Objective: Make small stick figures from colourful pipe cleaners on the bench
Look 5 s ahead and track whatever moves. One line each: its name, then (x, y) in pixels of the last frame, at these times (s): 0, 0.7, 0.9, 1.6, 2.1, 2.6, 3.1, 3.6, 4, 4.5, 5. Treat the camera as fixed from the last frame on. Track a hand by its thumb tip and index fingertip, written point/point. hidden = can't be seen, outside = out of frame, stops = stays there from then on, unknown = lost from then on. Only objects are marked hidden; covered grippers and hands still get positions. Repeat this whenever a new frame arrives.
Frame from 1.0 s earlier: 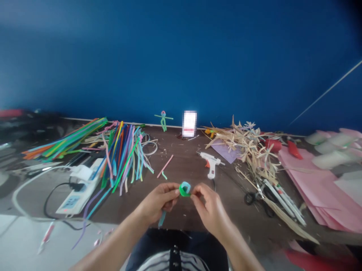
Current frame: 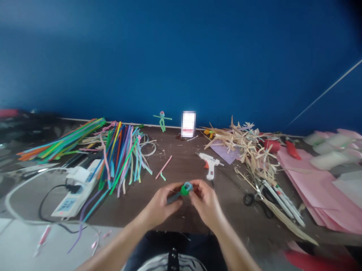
green and light blue pipe cleaner figure: (185, 190) (183, 188) (181, 189) (181, 192) (181, 193) (182, 195) (183, 194) (183, 197) (186, 201) (184, 195) (186, 195)
left hand: (183, 200)/(188, 184) (183, 190)/(186, 189) (180, 188)/(180, 191) (181, 195)/(184, 188) (183, 198)/(185, 191) (182, 195)/(185, 190) (183, 196)/(184, 189) (183, 203)/(186, 193) (182, 206)/(188, 196) (184, 198)/(186, 189) (186, 199)/(187, 191)
right hand: (190, 191)/(187, 187) (187, 195)/(186, 189) (187, 195)/(187, 186) (188, 200)/(187, 202) (186, 199)/(185, 201) (186, 199)/(185, 203) (189, 197)/(188, 199) (189, 197)/(187, 200) (186, 200)/(187, 202) (186, 198)/(186, 202) (185, 200)/(188, 204)

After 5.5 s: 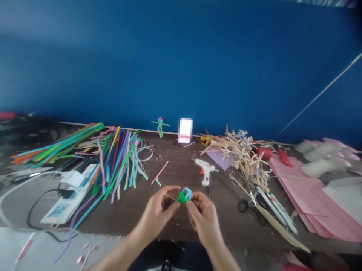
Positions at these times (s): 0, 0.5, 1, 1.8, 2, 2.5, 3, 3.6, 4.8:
left hand: (181, 203)/(180, 190) (178, 205)/(182, 202) (180, 205)/(183, 205) (179, 205)/(184, 203) (180, 203)/(183, 205) (183, 201)/(180, 208) (180, 197)/(178, 203) (181, 198)/(175, 208) (178, 199)/(180, 204)
right hand: (185, 200)/(186, 204) (187, 208)/(186, 187) (188, 209)/(186, 203) (191, 208)/(186, 200) (191, 205)/(187, 199) (189, 206)/(181, 200) (187, 208)/(180, 185) (186, 203)/(180, 199) (188, 201)/(181, 189)

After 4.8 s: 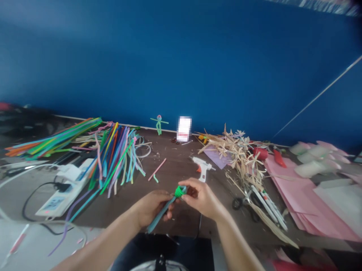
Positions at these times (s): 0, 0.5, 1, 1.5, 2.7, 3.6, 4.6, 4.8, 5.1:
green and light blue pipe cleaner figure: (178, 193) (177, 191) (176, 191) (173, 184) (170, 179) stops
left hand: (175, 195)/(176, 200) (178, 196)/(178, 195) (180, 196)/(179, 196) (174, 189)/(176, 185) (171, 184)/(171, 179) (172, 180)/(171, 170) (173, 181)/(176, 183) stops
right hand: (184, 197)/(178, 185) (184, 195)/(181, 180) (182, 189)/(178, 185) (188, 187)/(183, 180) (185, 186)/(181, 186) (168, 192)/(170, 196) (169, 191)/(171, 194) (170, 191)/(171, 196) (171, 190)/(174, 199)

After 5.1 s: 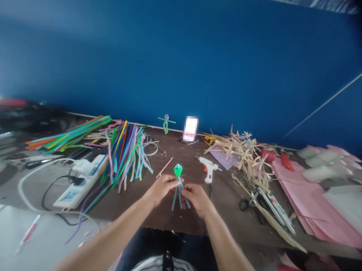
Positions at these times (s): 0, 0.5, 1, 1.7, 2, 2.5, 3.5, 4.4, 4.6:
green and light blue pipe cleaner figure: (179, 175) (178, 175) (179, 177) (184, 177) (185, 177) (184, 175) (185, 177) (182, 187) (179, 191)
left hand: (182, 182)/(184, 180) (182, 182)/(184, 182) (184, 183)/(180, 189) (186, 185)/(188, 185) (186, 185)/(189, 186) (182, 183)/(185, 185) (184, 180)/(183, 184) (179, 193)/(178, 178) (182, 195)/(185, 191)
right hand: (180, 188)/(182, 197) (180, 189)/(181, 191) (181, 189)/(183, 198) (184, 191)/(184, 192) (183, 190)/(183, 194) (184, 184)/(183, 186) (186, 183)/(184, 188) (190, 191)/(188, 193) (187, 195)/(186, 196)

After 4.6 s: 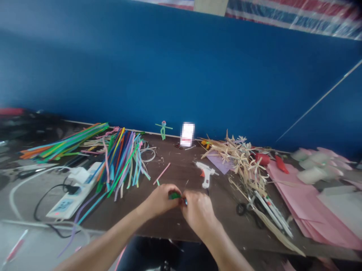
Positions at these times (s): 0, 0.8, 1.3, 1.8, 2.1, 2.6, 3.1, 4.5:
green and light blue pipe cleaner figure: (176, 196) (177, 201) (173, 194) (168, 197) (166, 186) (169, 191) (171, 196) (116, 182)
left hand: (179, 201)/(182, 197) (176, 204)/(179, 204) (172, 195)/(174, 197) (168, 197)/(170, 198) (167, 185)/(166, 187) (170, 192)/(170, 194) (172, 194)/(170, 195) (118, 180)/(115, 181)
right hand: (184, 201)/(184, 202) (181, 202)/(183, 206) (189, 181)/(185, 180) (189, 178)/(182, 185) (190, 183)/(184, 179) (174, 189)/(173, 193) (182, 187)/(184, 196) (149, 171)/(147, 169)

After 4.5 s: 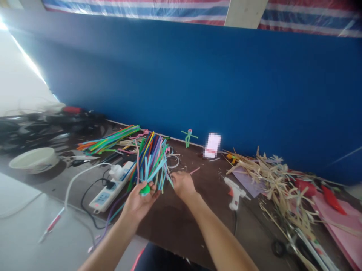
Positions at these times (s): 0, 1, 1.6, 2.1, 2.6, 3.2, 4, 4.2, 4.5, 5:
green and light blue pipe cleaner figure: (147, 186) (170, 190) (187, 189) (185, 184) (197, 197) (206, 209) (209, 213) (208, 213) (207, 213) (204, 209)
light blue pipe cleaner: (168, 173) (190, 191) (225, 224) (224, 227) (231, 235) (251, 231) (236, 218) (236, 218) (235, 220) (230, 222)
left hand: (148, 184)/(146, 185) (172, 189)/(169, 188) (189, 187)/(185, 184) (186, 182)/(183, 180) (198, 196)/(196, 192) (208, 209)/(208, 206) (211, 215)/(211, 212) (211, 217)/(210, 213) (211, 216)/(208, 212) (205, 213)/(206, 211)
right hand: (174, 178)/(172, 176) (190, 201)/(192, 205) (233, 238)/(234, 245) (236, 248)/(237, 254) (232, 241)/(227, 230) (228, 201)/(221, 200) (212, 214)/(210, 215) (212, 213)/(211, 216) (212, 214)/(213, 217) (210, 211)/(215, 216)

